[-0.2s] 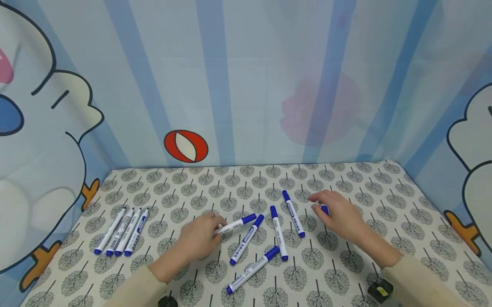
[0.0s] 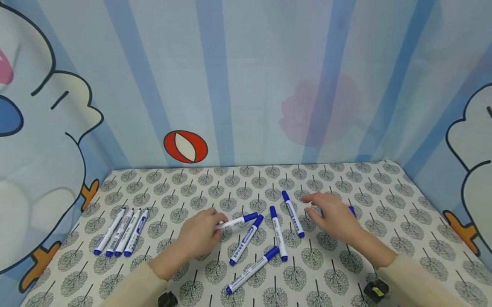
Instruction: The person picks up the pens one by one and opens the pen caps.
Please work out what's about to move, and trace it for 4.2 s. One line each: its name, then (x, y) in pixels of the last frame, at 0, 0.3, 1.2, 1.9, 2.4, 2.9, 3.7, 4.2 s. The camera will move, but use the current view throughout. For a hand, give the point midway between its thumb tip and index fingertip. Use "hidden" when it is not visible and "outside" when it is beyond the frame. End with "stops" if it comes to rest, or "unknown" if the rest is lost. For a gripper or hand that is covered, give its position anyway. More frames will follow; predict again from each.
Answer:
white marker pen: (231, 223) (234, 220) (254, 219) (257, 221) (257, 222) (253, 221) (214, 213) (199, 210)
blue pen cap: (251, 217) (255, 216) (277, 217) (280, 219) (280, 221) (281, 219) (319, 206) (325, 202)
left hand: (224, 222) (227, 218) (246, 214) (249, 217) (249, 219) (240, 215) (208, 212) (195, 212)
right hand: (298, 201) (291, 203) (271, 213) (271, 216) (271, 218) (280, 215) (309, 204) (316, 200)

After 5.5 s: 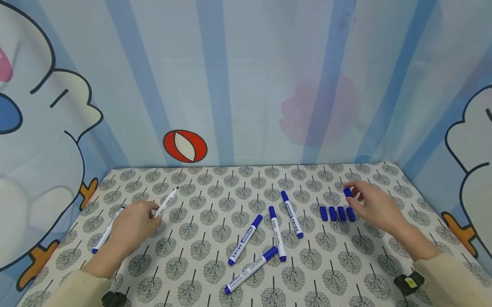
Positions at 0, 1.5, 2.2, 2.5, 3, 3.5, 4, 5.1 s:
white marker pen: (165, 205) (150, 222) (148, 223) (149, 222) (145, 228) stops
blue pen cap: (347, 193) (356, 195) (354, 196) (354, 197) (357, 198) (359, 201) (359, 207) (359, 211)
left hand: (166, 210) (152, 232) (150, 230) (151, 229) (162, 218) (180, 216) (192, 217) (210, 217)
right hand: (337, 190) (347, 193) (345, 194) (345, 194) (347, 195) (349, 199) (349, 204) (350, 205)

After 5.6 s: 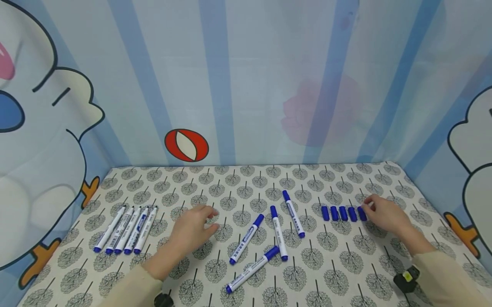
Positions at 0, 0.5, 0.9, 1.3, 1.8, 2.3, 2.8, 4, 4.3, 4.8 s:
white marker pen: (244, 242) (244, 242) (244, 242) (244, 242) (246, 239) (248, 237) (245, 233) (252, 221) (255, 220) (260, 221)
blue pen cap: (259, 220) (259, 220) (259, 220) (259, 220) (259, 220) (261, 222) (259, 222) (273, 218) (277, 219) (283, 220)
left hand: (219, 216) (232, 217) (240, 221) (244, 226) (248, 232) (248, 234) (243, 232) (247, 218) (251, 217) (256, 217)
right hand: (354, 201) (347, 194) (336, 195) (324, 200) (313, 205) (309, 206) (306, 209) (285, 210) (281, 211) (277, 214)

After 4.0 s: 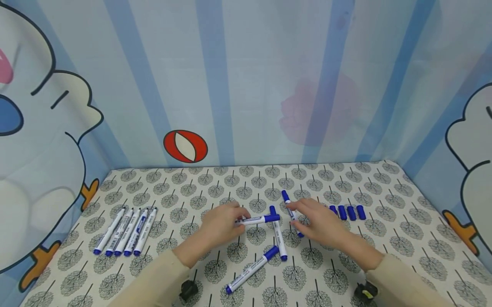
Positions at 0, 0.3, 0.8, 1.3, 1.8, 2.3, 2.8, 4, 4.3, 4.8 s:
white marker pen: (251, 221) (254, 220) (259, 221) (262, 221) (262, 220) (239, 211) (234, 212) (211, 208) (204, 203) (190, 200)
blue pen cap: (272, 218) (276, 220) (282, 220) (284, 220) (284, 219) (304, 210) (308, 209) (320, 203) (326, 200) (333, 195)
left hand: (247, 218) (250, 218) (255, 217) (256, 217) (255, 216) (234, 210) (228, 211) (208, 209) (202, 205) (189, 205)
right hand: (284, 210) (281, 211) (277, 214) (275, 216) (274, 215) (293, 208) (299, 205) (313, 201) (319, 198) (325, 193)

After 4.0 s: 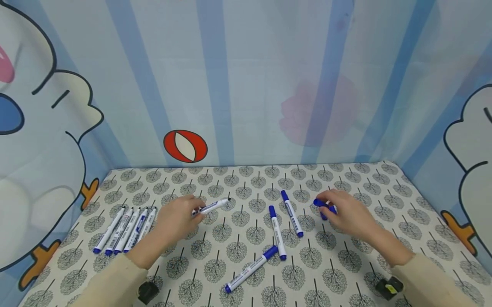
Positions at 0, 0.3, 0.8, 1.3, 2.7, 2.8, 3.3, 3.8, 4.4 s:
white marker pen: (211, 207) (204, 202) (190, 199) (179, 200) (166, 218) (167, 218) (164, 220) stops
blue pen cap: (319, 203) (325, 200) (332, 195) (339, 194) (351, 193) stops
left hand: (207, 208) (202, 205) (189, 204) (180, 205) (167, 225) (168, 226) (166, 223) (163, 225) (164, 221)
right hand: (313, 201) (318, 198) (324, 194) (331, 193) (343, 192) stops

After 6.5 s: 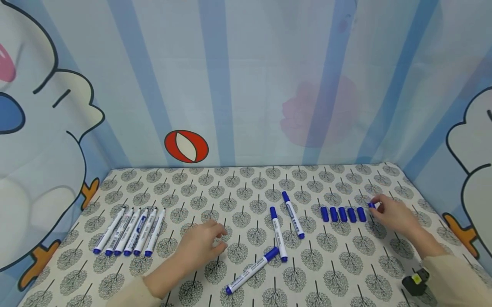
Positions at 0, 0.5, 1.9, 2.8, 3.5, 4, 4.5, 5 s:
blue pen cap: (371, 206) (371, 208) (373, 216) hidden hidden (374, 215) stops
white marker pen with blue cap: (252, 271) (252, 271) (256, 267) (249, 256) (245, 240) (245, 228) (249, 220) (251, 219)
left hand: (228, 233) (238, 242) (252, 263) (243, 253) (239, 236) (239, 225) (242, 217) (245, 216)
right hand: (360, 203) (360, 206) (362, 203) (347, 189) (319, 194) (303, 198) (286, 204) (274, 208)

